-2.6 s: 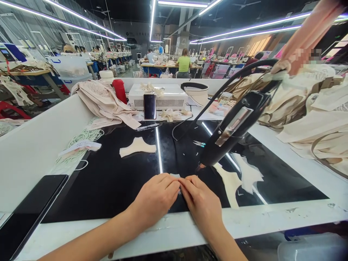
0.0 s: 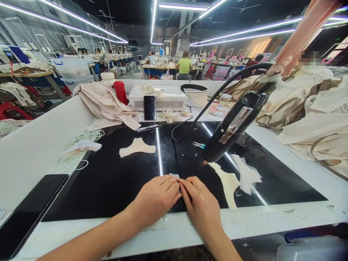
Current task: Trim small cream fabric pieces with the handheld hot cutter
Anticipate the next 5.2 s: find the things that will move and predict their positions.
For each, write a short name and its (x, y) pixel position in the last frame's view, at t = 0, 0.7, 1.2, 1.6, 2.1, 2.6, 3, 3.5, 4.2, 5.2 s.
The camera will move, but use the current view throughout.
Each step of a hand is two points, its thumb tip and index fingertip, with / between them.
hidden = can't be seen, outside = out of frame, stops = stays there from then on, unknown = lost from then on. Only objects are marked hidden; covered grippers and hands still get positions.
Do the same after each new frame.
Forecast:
black handheld hot cutter: (234, 128) (234, 128) (234, 128) (234, 127) (227, 129) (222, 138) (226, 141) (214, 140) (214, 139) (204, 139)
thin translucent cream fabric piece: (175, 179) (175, 180) (182, 191) (183, 192) (177, 188) (180, 190) (182, 192) stops
left hand: (181, 194)/(180, 187) (182, 195)/(180, 186) (189, 204)/(180, 196) (187, 200)/(182, 193) (171, 199)/(176, 189) unknown
right hand: (184, 184)/(179, 183) (184, 184)/(178, 182) (227, 165)/(254, 145) (214, 143)/(231, 125) (193, 138)/(204, 128) (184, 140)/(207, 123) (200, 145)/(215, 142) (196, 147)/(211, 138) (197, 146)/(212, 134) (189, 146)/(203, 132)

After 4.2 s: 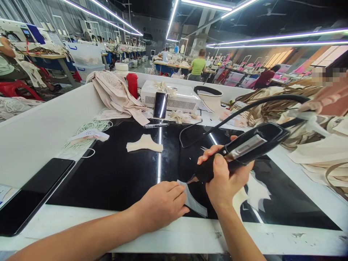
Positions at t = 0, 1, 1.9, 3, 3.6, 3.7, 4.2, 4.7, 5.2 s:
black handheld hot cutter: (241, 149) (230, 147) (307, 185) (300, 189) (296, 190) (288, 193) (300, 184) (288, 182) (293, 189)
thin translucent cream fabric piece: (186, 196) (186, 196) (187, 196) (188, 196) (182, 187) stops
left hand: (191, 209)/(185, 197) (192, 209)/(186, 196) (189, 210)/(187, 198) (194, 220)/(195, 207) (202, 229)/(202, 212) (202, 229)/(203, 212) (201, 227)/(201, 211) (201, 227)/(202, 211) (198, 227)/(201, 210)
right hand: (213, 152)/(232, 142) (205, 151)/(223, 139) (264, 188)/(283, 168) (258, 190)/(290, 172) (256, 192)/(284, 176) (255, 192)/(280, 179) (261, 187)/(288, 171) (251, 183)/(270, 172) (256, 191)/(284, 173)

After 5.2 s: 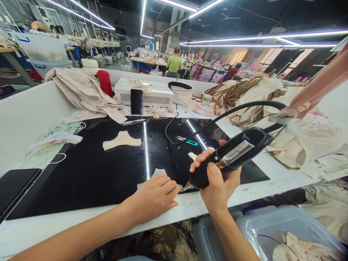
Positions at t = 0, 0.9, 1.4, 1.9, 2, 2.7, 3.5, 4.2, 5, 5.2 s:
black handheld hot cutter: (231, 154) (195, 143) (172, 139) (168, 139) (168, 139) (169, 143) (192, 139) (190, 138) (186, 140) (188, 143)
thin translucent cream fabric piece: (159, 175) (155, 181) (150, 182) (149, 182) (149, 182) (150, 183) (159, 184) stops
left hand: (177, 204)/(178, 190) (139, 192)/(143, 181) (140, 188)/(140, 185) (140, 187)/(141, 182) (140, 187)/(141, 182) (133, 180)/(141, 181) (140, 184)/(149, 186) (149, 195)/(163, 174) (150, 199)/(160, 175) (149, 200)/(160, 175)
right hand: (206, 160)/(222, 143) (172, 154)/(185, 139) (151, 150)/(165, 133) (147, 150)/(160, 133) (147, 149)/(160, 133) (147, 153)/(160, 136) (170, 147)/(181, 136) (171, 144)/(185, 128) (169, 144)/(182, 129) (169, 149)/(182, 133)

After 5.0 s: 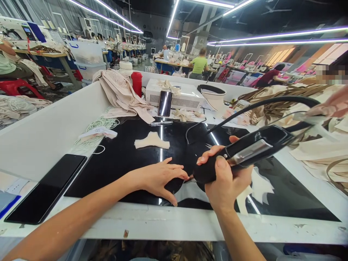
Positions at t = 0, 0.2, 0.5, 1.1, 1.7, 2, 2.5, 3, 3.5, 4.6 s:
black handheld hot cutter: (242, 153) (249, 157) (245, 160) (255, 162) (273, 159) (267, 156) (256, 152) (254, 153) (259, 161) (270, 171)
thin translucent cream fabric piece: (189, 190) (190, 192) (189, 192) (188, 189) (183, 173) (185, 177) (186, 183) stops
left hand: (179, 206)/(191, 183) (179, 207)/(191, 183) (179, 208)/(191, 183) (178, 206)/(190, 185) (167, 163)/(177, 165) (176, 172)/(181, 174) (192, 210)/(197, 182) (190, 210)/(195, 181) (189, 210)/(195, 181) (188, 205)/(196, 181)
right hand: (218, 155)/(234, 140) (221, 160)/(236, 144) (217, 162)/(232, 144) (223, 166)/(237, 146) (241, 160)/(258, 144) (237, 157)/(253, 143) (230, 152)/(246, 140) (228, 154)/(246, 141) (230, 163)/(247, 145) (238, 172)/(254, 154)

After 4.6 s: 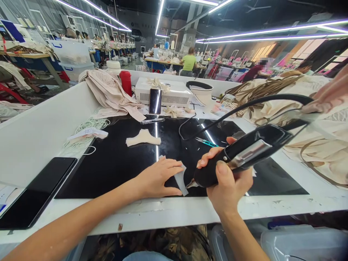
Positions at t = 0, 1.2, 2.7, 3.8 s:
black handheld hot cutter: (241, 154) (228, 143) (232, 155) (242, 145)
left hand: (180, 195)/(186, 172) (178, 182)/(181, 181) (177, 199)/(186, 184) (180, 196)/(188, 183)
right hand: (216, 158)/(230, 140) (209, 147)/(221, 132) (208, 160)/(221, 141) (220, 146)/(234, 134)

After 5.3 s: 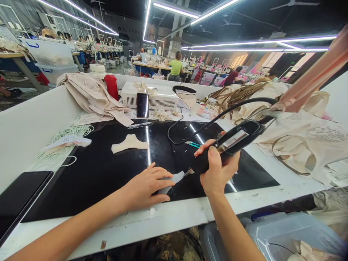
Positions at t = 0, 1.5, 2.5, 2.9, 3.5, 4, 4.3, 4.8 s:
black handheld hot cutter: (226, 146) (218, 130) stops
thin translucent cream fabric piece: (169, 182) (163, 183) (131, 142) stops
left hand: (168, 199)/(177, 187) (161, 176)/(160, 179) (125, 138)/(125, 133) (123, 143)/(128, 140) (121, 140)/(124, 135) (156, 159)/(160, 159) (191, 189)/(196, 192) (201, 188)/(203, 185)
right hand: (209, 145)/(218, 144) (200, 168)/(208, 158) (141, 140)/(139, 142) (139, 143)/(137, 146) (149, 177)/(145, 178) (222, 185)/(217, 183) (213, 183)/(208, 186) (216, 184)/(209, 187)

